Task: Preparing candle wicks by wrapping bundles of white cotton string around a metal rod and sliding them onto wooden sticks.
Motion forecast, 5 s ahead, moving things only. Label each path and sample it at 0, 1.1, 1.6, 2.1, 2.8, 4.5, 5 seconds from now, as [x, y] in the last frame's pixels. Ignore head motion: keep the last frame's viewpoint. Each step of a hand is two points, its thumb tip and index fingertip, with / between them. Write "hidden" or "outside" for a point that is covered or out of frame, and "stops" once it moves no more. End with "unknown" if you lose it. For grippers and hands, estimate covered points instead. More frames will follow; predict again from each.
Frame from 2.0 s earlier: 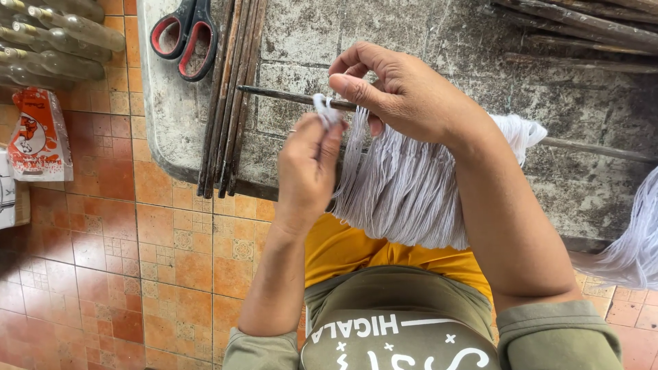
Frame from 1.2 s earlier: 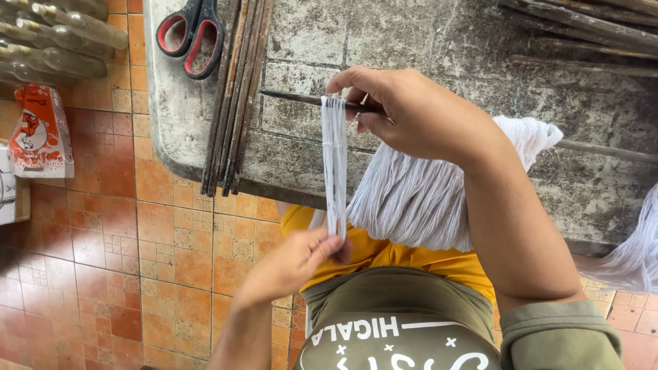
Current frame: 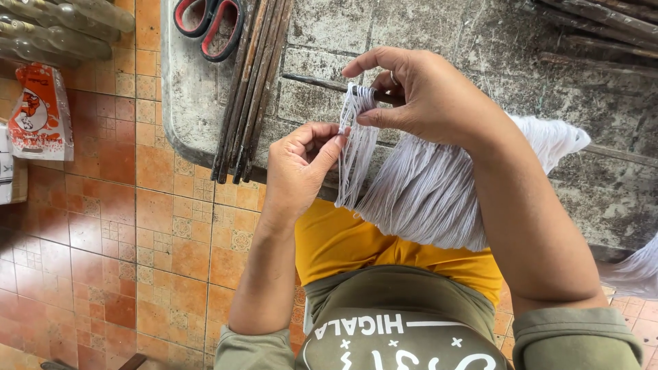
left hand: [344, 138]/[345, 134] [355, 133]/[348, 136] [357, 133]/[340, 142] [358, 139]/[349, 137] [339, 137]/[341, 132] unknown

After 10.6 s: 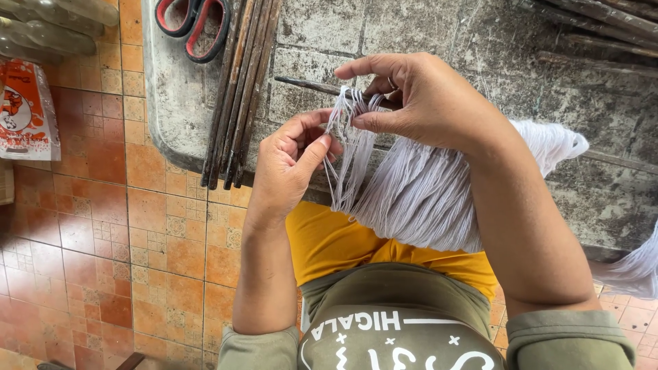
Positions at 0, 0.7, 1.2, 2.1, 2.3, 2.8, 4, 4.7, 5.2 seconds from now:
left hand: [327, 137]/[337, 115] [337, 140]/[343, 117] [358, 143]/[344, 140] [363, 144]/[346, 149] [351, 147]/[342, 136] [329, 138]/[334, 128] [333, 140]/[334, 132] [334, 140]/[336, 124] [333, 138]/[336, 120]
right hand: [357, 127]/[335, 81] [356, 127]/[335, 83] [357, 126]/[336, 82] [367, 135]/[347, 90] stops

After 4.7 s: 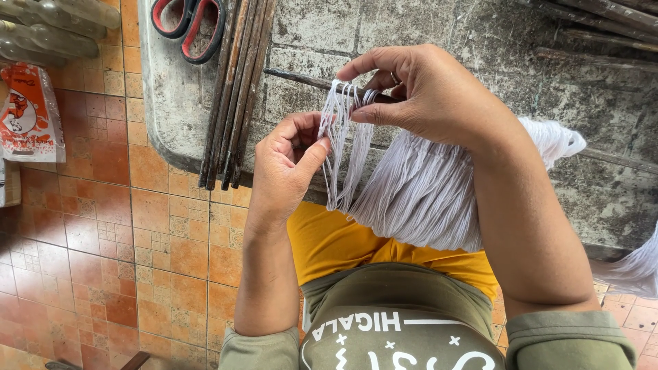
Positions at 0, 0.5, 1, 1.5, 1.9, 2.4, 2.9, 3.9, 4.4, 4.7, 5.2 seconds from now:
left hand: [329, 139]/[331, 123] [327, 137]/[331, 118] [324, 133]/[330, 122] [327, 135]/[325, 130] [328, 136]/[329, 123] [329, 135]/[334, 115] [346, 133]/[340, 132] [327, 136]/[324, 135] [337, 130]/[337, 122] [344, 135]/[335, 125] [353, 141]/[342, 132]

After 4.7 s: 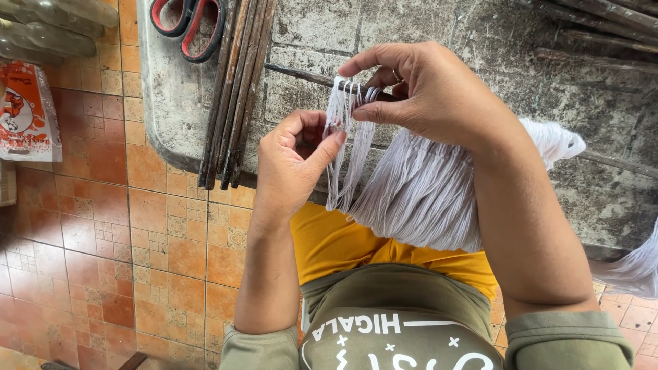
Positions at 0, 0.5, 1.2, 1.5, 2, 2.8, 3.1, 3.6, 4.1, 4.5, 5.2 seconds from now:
small bundle of white cotton wicks: [345, 144] [346, 142] [342, 142] [344, 142] [343, 140] [344, 140] [343, 139] [337, 137] [346, 143] [338, 171] [340, 170]
long dark pointed rod: [381, 97] [382, 97] [384, 97] [384, 98] [384, 99] [384, 96] [384, 97] [390, 99] [386, 104] [377, 103] [369, 108]
left hand: [344, 134]/[336, 124] [353, 139]/[342, 131] [344, 137]/[334, 117] [355, 126]/[343, 133] [353, 134]/[347, 132] [358, 132]/[356, 133] [349, 128]/[334, 144] [344, 120]/[347, 123] [342, 169]/[366, 161] [317, 283]/[313, 275] [326, 243]/[351, 243]
right hand: [353, 119]/[338, 81] [358, 123]/[344, 78] [363, 123]/[345, 81] [363, 124]/[346, 84] [367, 125]/[347, 79] [367, 117]/[353, 77] [364, 120]/[356, 77] [388, 127]/[374, 85] [381, 122]/[365, 103] [375, 121]/[345, 88] [339, 134]/[325, 110]

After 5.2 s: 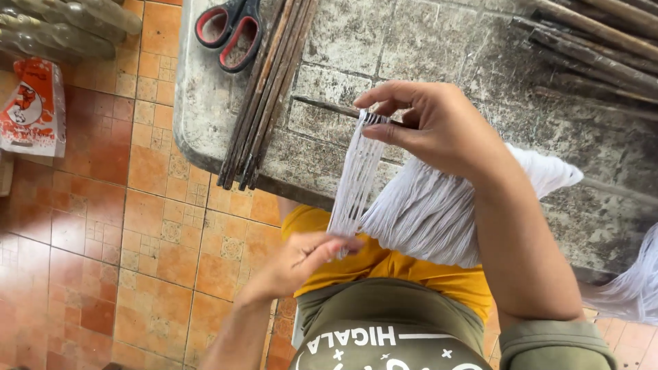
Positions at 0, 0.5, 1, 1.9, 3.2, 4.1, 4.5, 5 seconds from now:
small bundle of white cotton wicks: [358, 177] [361, 164] [368, 159] stops
long dark pointed rod: [391, 122] [395, 119] [404, 113] stops
left hand: [339, 245]/[360, 248] [330, 196]/[332, 192] [362, 151]/[357, 136] [354, 144]/[340, 144] [366, 145]/[358, 133] [371, 146]/[368, 141] [370, 146]/[361, 143] [376, 146]/[366, 145]
right hand: [362, 142]/[351, 121] [363, 137]/[359, 107] [369, 134]/[361, 101] [368, 134]/[363, 92] [371, 134]/[365, 82] [380, 135]/[371, 81] [382, 134]/[375, 87] [383, 134]/[374, 90]

